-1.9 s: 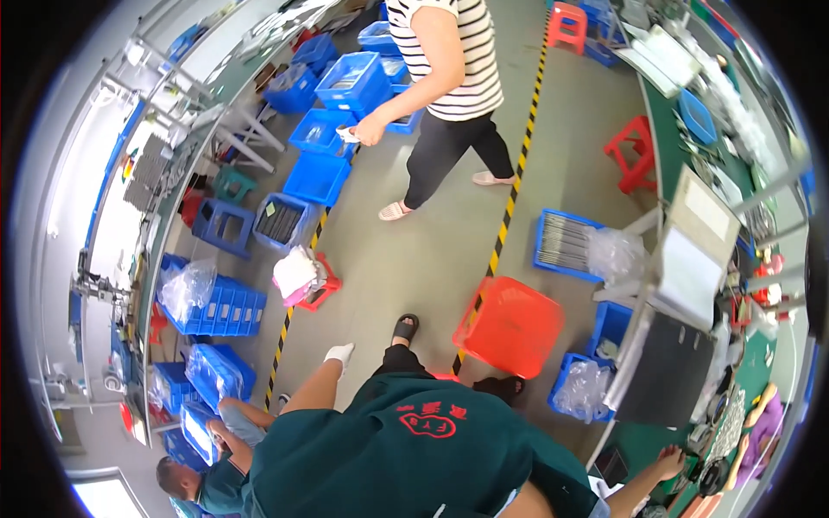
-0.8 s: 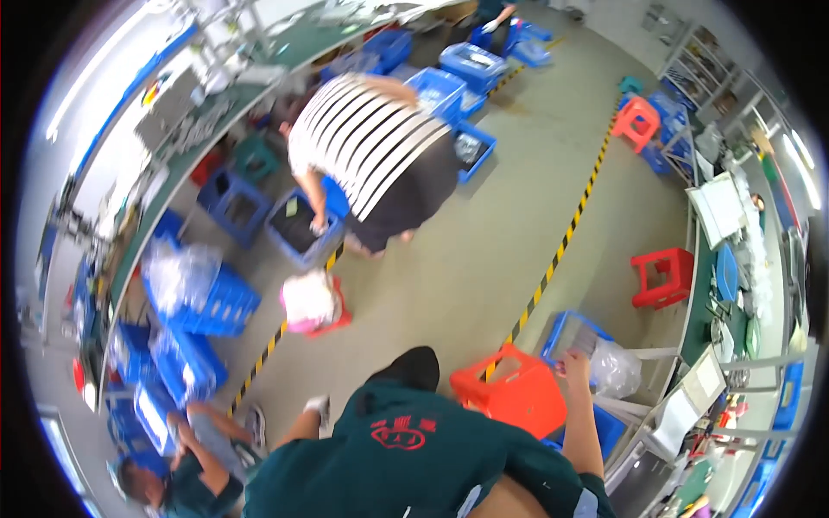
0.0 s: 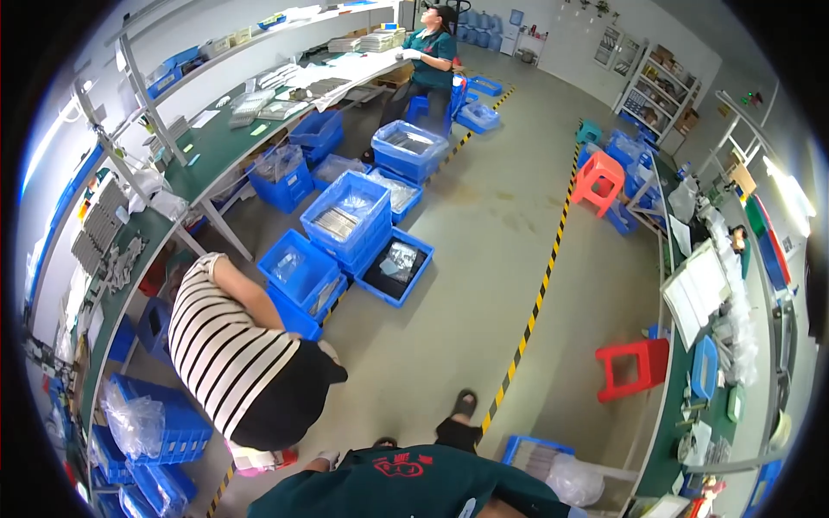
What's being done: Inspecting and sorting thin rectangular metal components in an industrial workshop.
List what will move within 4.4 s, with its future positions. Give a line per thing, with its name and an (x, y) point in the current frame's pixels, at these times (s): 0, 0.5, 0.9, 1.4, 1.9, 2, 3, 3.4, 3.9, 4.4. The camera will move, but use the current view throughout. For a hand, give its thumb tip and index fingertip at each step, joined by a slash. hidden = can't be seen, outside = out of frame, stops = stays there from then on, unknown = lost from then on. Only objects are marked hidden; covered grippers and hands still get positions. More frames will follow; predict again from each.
left hand: (338, 454)/(339, 460) (389, 371)/(389, 378) (396, 293)/(400, 302) (391, 272)/(399, 277) (420, 272)/(427, 274) (432, 277)/(438, 278) (525, 266)/(530, 261) (544, 294)/(544, 289) (521, 309)/(521, 305) (478, 366)/(477, 358)
right hand: (528, 472)/(529, 471) (558, 239)/(558, 238) (484, 136)/(482, 137) (455, 86)/(458, 84) (446, 78)/(447, 76) (448, 78)/(448, 77) (426, 184)/(428, 187) (413, 203)/(416, 206) (391, 226)/(398, 226) (339, 273)/(345, 275)

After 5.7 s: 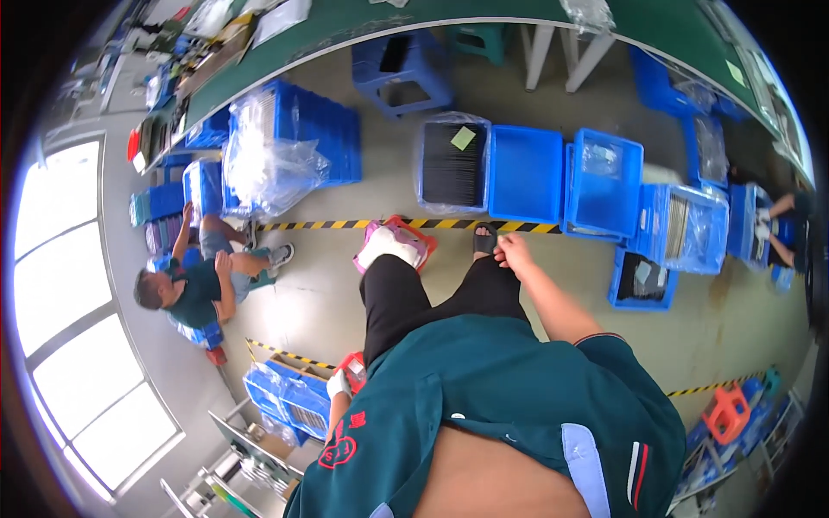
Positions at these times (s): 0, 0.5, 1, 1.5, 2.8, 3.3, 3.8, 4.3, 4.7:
bundle of thin black metal strips: hidden hidden hidden hidden hidden (446, 173) (402, 211) (392, 209) (396, 206)
small metal pin tool with brass handle: hidden hidden hidden (475, 217) (449, 227) (453, 212) hidden hidden hidden
left hand: (343, 365)/(346, 371) (361, 197)/(360, 197) (430, 190)/(430, 182) (439, 190)/(444, 175) (454, 163)/(452, 162) (450, 174)/(454, 171) (406, 214)/(419, 206) (393, 200)/(398, 199) (397, 205)/(404, 197)
right hand: (500, 236)/(498, 243) (526, 241)/(520, 247) (448, 208)/(448, 211) (469, 218)/(473, 215) (447, 227)/(451, 224) (447, 212)/(452, 213) (464, 209)/(463, 208) (439, 245)/(439, 240) (433, 235)/(431, 230)

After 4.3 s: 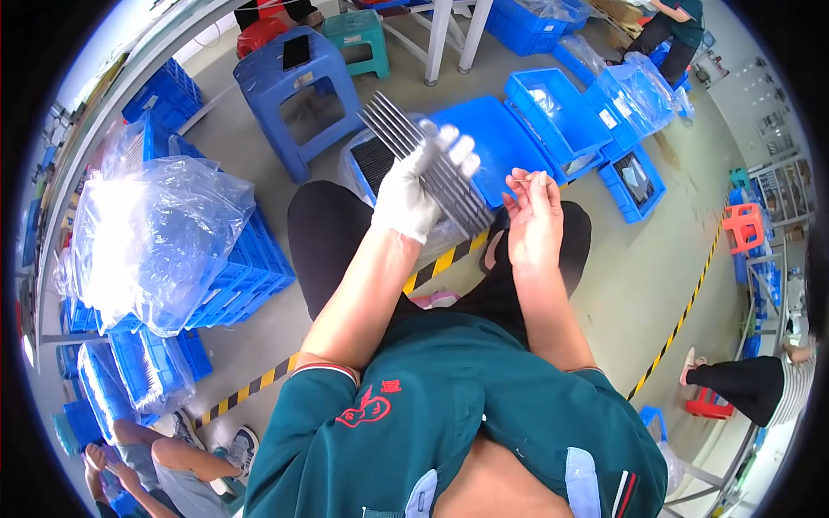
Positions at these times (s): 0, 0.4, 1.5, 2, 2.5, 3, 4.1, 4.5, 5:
bundle of thin black metal strips: (426, 163) (440, 139) (429, 124) (430, 125) (425, 130) (426, 129) stops
small metal pin tool with brass handle: hidden hidden (465, 94) (456, 102) (453, 99) (435, 111) (441, 105) (447, 105) (433, 112)
left hand: (425, 138)/(434, 131) (449, 121)/(451, 106) (447, 125)/(455, 119) (445, 127)/(452, 118) (444, 127)/(448, 121) (442, 130)/(444, 121) (445, 128)/(450, 118) (448, 128)/(453, 117) (444, 132)/(447, 123)
right hand: (541, 174)/(531, 174) (536, 145)/(523, 145) (464, 93)/(463, 93) (448, 107)/(452, 102) (448, 102)/(451, 97) (437, 113)/(440, 105) (444, 107)/(445, 100) (443, 109)/(443, 102) (435, 113)/(436, 105)

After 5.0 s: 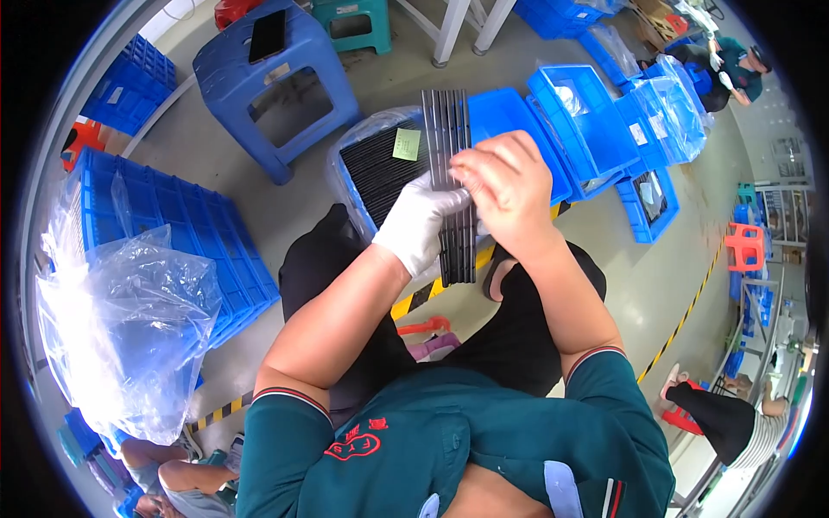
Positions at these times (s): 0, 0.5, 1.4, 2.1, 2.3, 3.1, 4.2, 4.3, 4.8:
bundle of thin black metal strips: (451, 185) (450, 188) (450, 188) (459, 188) (451, 185) (419, 165) (412, 162) (413, 163) (418, 165)
small metal pin tool with brass handle: (459, 170) (455, 171) (462, 164) (447, 168) (449, 159) (464, 171) (441, 180) (442, 177) (450, 170)
left hand: (469, 191)/(473, 173) (469, 192)/(473, 172) (472, 189)/(476, 166) (479, 195)/(481, 177) (471, 182)/(475, 164) (388, 119)/(440, 132) (432, 146)/(430, 133) stops
right hand: (461, 169)/(465, 161) (460, 170)/(465, 162) (462, 167)/(468, 157) (453, 174)/(454, 162) (457, 161)/(461, 152) (466, 175)/(470, 168) (445, 184)/(450, 175) (447, 182)/(453, 173) (449, 174)/(456, 169)

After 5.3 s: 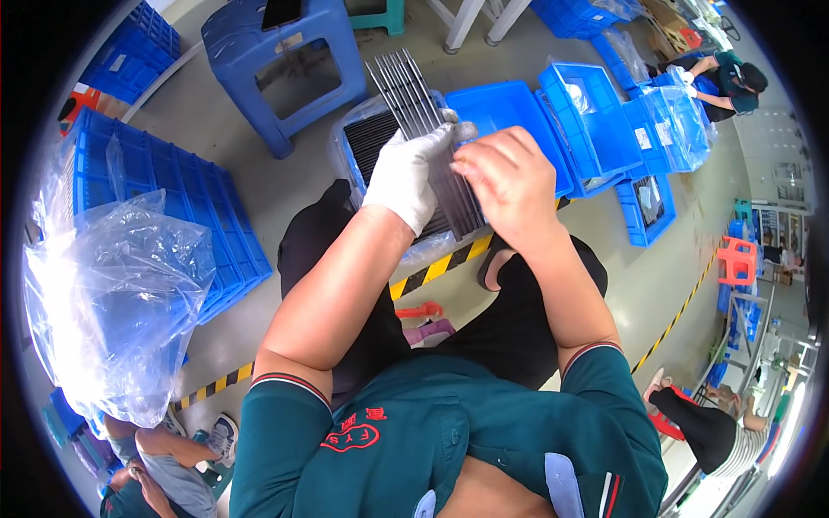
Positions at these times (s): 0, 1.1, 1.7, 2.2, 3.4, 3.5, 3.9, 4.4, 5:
bundle of thin black metal strips: (429, 144) (433, 144) (438, 144) (427, 141) (427, 138) (428, 140) (431, 141) (436, 140) (405, 111)
small metal pin tool with brass handle: (459, 162) (469, 151) (469, 150) hidden hidden hidden (459, 155) (478, 155) (503, 155)
left hand: (448, 127)/(446, 116) (449, 125)/(448, 114) (455, 123)/(456, 114) (449, 124)/(450, 115) (451, 121)/(450, 113) (450, 121)/(450, 113) (452, 122)/(454, 115) (445, 115)/(456, 107) (394, 72)/(410, 67)
right hand: (461, 166)/(465, 156) (466, 157)/(472, 150) (466, 156)/(470, 148) (452, 171)/(457, 161) (450, 171)/(453, 160) (449, 168)/(455, 158) (458, 163)/(461, 155) (467, 151)/(474, 144) (508, 152)/(506, 146)

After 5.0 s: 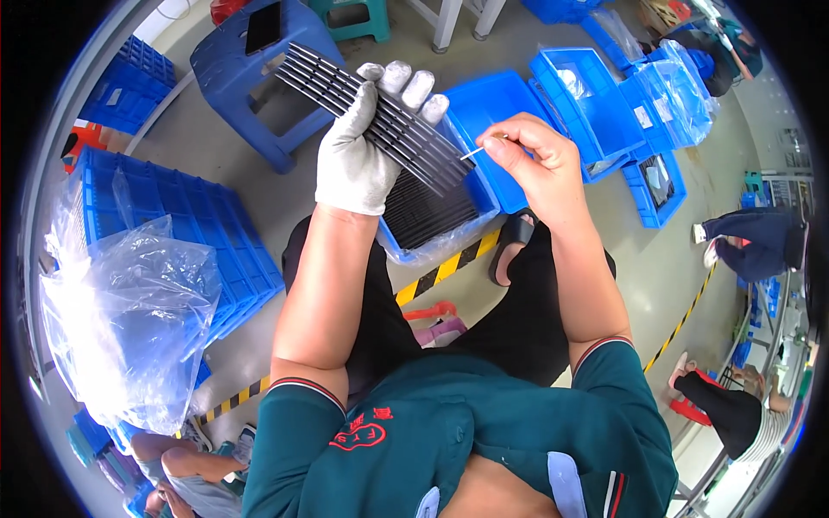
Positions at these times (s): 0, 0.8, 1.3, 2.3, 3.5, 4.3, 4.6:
bundle of thin black metal strips: (373, 119) (378, 113) (447, 162) (525, 153) (536, 175) stops
small metal pin tool with brass handle: (482, 148) (530, 174) (572, 209) (633, 271) (643, 270) (619, 257) (615, 257)
left hand: (360, 83)/(374, 75) (387, 103)/(404, 84) (448, 138)/(455, 141) (529, 157)/(528, 154) (514, 177)/(514, 166) (401, 171)/(398, 163) (399, 160)/(396, 158)
right hand: (487, 144)/(484, 139) (533, 173)/(531, 171) (515, 185)/(505, 183) (637, 271)/(627, 269) (648, 264)/(638, 269) (632, 250)/(613, 255) (629, 249)/(609, 255)

